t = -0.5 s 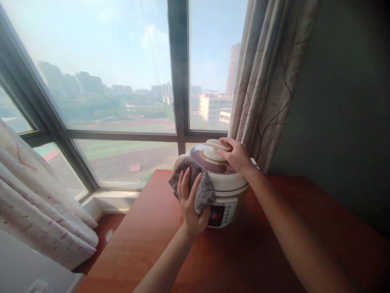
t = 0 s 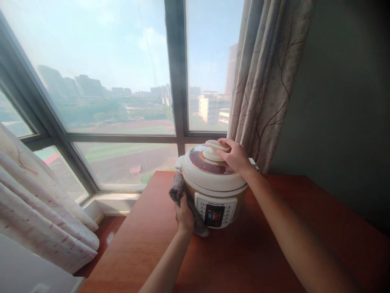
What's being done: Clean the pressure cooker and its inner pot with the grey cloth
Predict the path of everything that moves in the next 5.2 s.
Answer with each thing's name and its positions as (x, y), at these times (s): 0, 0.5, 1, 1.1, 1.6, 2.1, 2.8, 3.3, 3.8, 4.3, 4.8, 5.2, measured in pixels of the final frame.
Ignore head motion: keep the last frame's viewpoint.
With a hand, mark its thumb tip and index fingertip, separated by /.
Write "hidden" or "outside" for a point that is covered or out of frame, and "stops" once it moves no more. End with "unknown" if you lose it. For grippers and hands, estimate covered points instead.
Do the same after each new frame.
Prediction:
grey cloth: (186, 203) (200, 220) (219, 219) (222, 220) (262, 239) (241, 185) (223, 231) (218, 178) (207, 193) (233, 244) (226, 255) (203, 245)
left hand: (182, 192)/(184, 187) (212, 233)/(199, 209) (242, 243)/(230, 207) (247, 245)/(235, 209) (259, 253)/(274, 224) (180, 162)/(181, 156) stops
right hand: (219, 151)/(216, 142) (223, 145)/(222, 138) (259, 211)/(249, 200) (255, 218)/(245, 205) (274, 246)/(267, 218) (220, 210)/(220, 183) (223, 263)/(204, 248) (215, 197)/(206, 171) (187, 222)/(176, 201) (235, 273)/(210, 252) (213, 271)/(199, 236) (189, 262)/(181, 231)

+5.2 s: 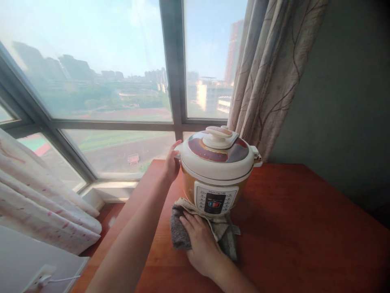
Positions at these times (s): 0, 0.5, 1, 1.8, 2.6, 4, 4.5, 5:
grey cloth: (202, 230) (253, 226) (252, 211) (284, 217) (251, 193) (219, 174) (205, 217) (235, 190)
right hand: (189, 246)/(180, 218) (244, 223)/(239, 215) (249, 209)/(249, 201) (269, 231)/(271, 213) (236, 195)/(249, 184) (194, 188)/(188, 163) (192, 224)/(186, 218) (221, 207)/(218, 187)

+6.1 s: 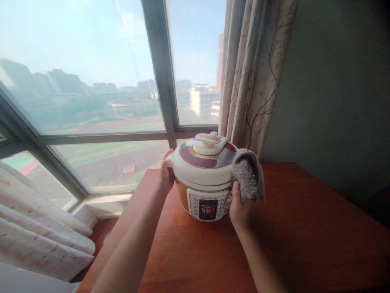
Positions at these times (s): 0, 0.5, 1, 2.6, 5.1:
grey cloth: (247, 176) hidden hidden (248, 192) hidden

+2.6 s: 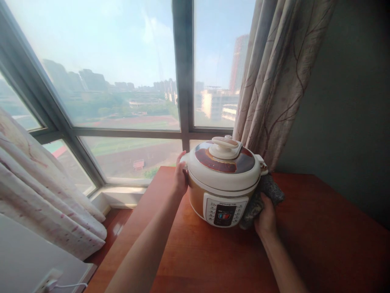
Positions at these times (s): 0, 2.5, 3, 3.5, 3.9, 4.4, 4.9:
grey cloth: (263, 199) hidden hidden (265, 168) (251, 153) (256, 165) hidden

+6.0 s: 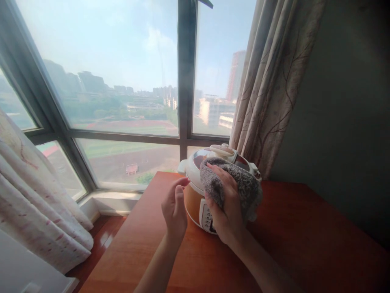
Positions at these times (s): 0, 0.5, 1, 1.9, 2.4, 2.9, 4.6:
grey cloth: (233, 187) (174, 197) (177, 173) (211, 195) (183, 170) (176, 173) hidden
left hand: (178, 184)/(186, 180) (161, 186)/(171, 180) (195, 184)/(188, 165) (223, 218)/(224, 190) (185, 161)/(184, 157) (177, 170)/(184, 169) unknown
right hand: (207, 190)/(206, 167) (170, 182)/(160, 161) (222, 153)/(221, 143) (215, 146)/(214, 149) (217, 145)/(214, 147) stops

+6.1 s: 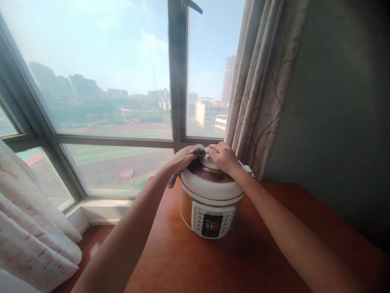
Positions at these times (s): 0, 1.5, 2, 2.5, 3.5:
grey cloth: (189, 160) hidden (213, 268) (229, 256) (257, 234)
right hand: (209, 149)/(208, 147) (208, 149)/(208, 148) (209, 149)/(208, 147) (211, 146)/(209, 148) (259, 224)/(251, 225)

